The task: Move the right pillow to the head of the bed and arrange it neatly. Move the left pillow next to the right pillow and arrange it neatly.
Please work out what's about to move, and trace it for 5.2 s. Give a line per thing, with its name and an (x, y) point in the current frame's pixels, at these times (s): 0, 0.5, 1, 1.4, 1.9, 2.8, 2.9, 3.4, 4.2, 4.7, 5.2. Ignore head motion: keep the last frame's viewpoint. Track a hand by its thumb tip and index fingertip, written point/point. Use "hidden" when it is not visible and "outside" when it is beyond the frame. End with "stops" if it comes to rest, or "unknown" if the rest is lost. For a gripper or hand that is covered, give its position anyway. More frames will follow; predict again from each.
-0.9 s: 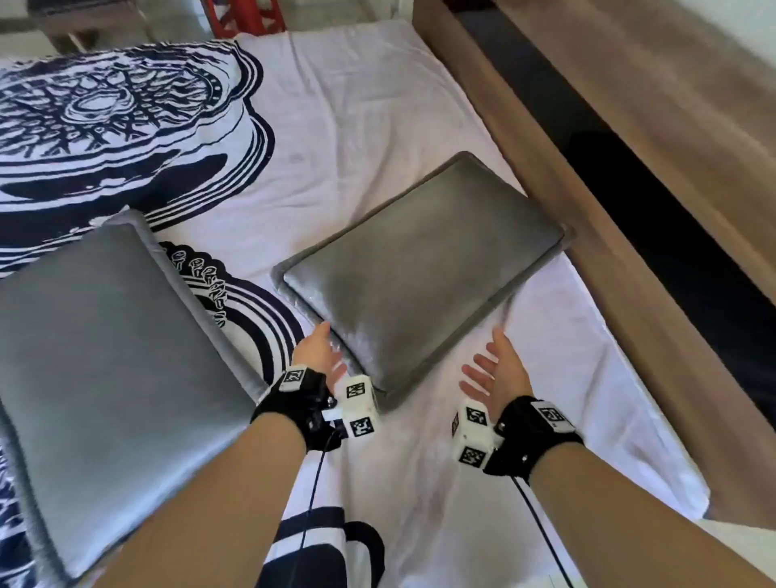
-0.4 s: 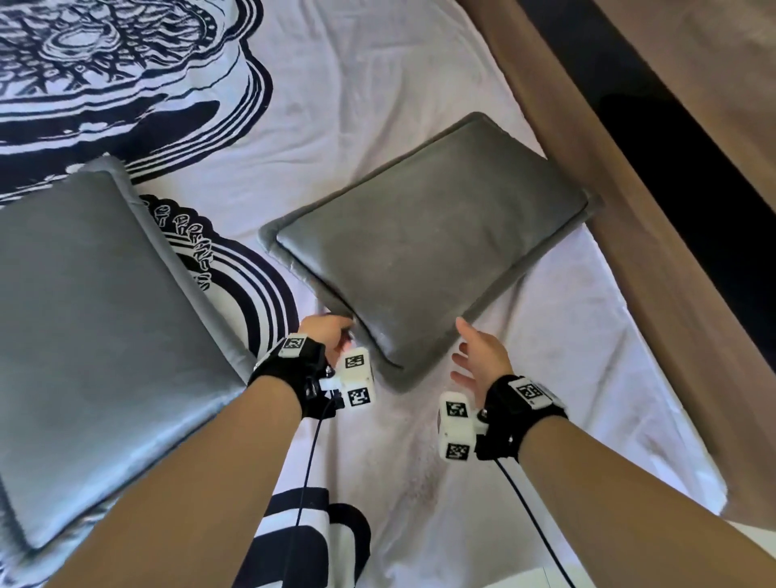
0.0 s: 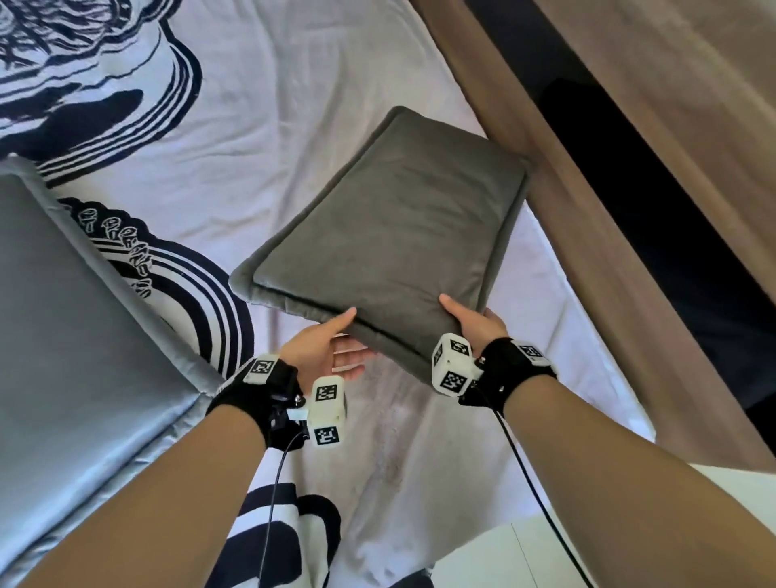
small gray pillow: (398, 236) (456, 262) (521, 275) (525, 272) (546, 272) (364, 253) stops
large gray pillow: (55, 364) (55, 364) (55, 364) (55, 364) (55, 364) (55, 364) (55, 364) outside (15, 394) (62, 410) (54, 426)
left hand: (357, 314)/(363, 328) (361, 291)/(359, 320) (505, 327)/(461, 329) (497, 344)/(462, 335) (497, 333)/(447, 304) outside outside outside outside outside outside
right hand: (438, 293)/(454, 308) (521, 316)/(530, 299) (622, 294)/(629, 281) (562, 341)/(571, 311) (577, 331)/(579, 314) (181, 282)/(200, 270) (124, 295)/(152, 281) (27, 360)/(73, 338) (58, 381)/(162, 345) (95, 381)/(179, 388) (60, 413)/(150, 371)

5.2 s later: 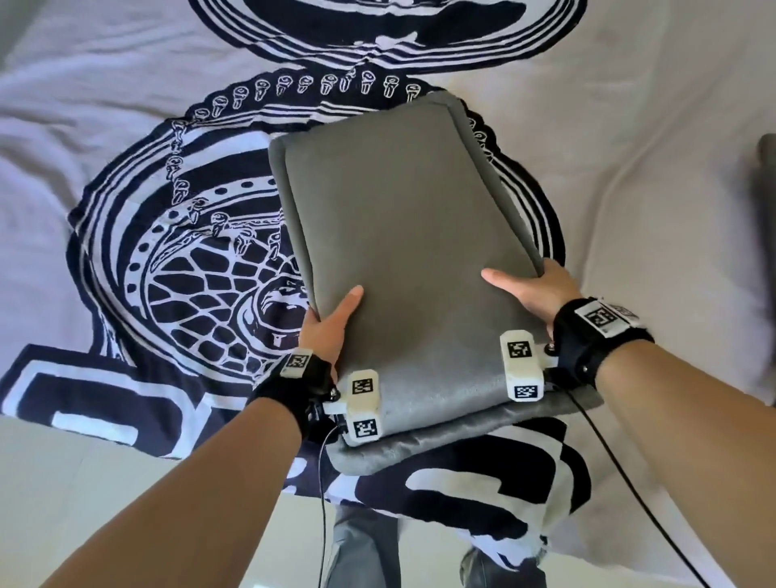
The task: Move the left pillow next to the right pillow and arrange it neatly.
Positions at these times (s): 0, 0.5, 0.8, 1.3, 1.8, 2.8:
large gray pillow: (415, 273) (605, 257) outside outside outside outside
left hand: (364, 289)/(343, 298) (589, 245)/(527, 246) outside/(708, 264) outside outside outside
right hand: (478, 269)/(507, 268) (757, 247)/(760, 256) outside outside outside outside

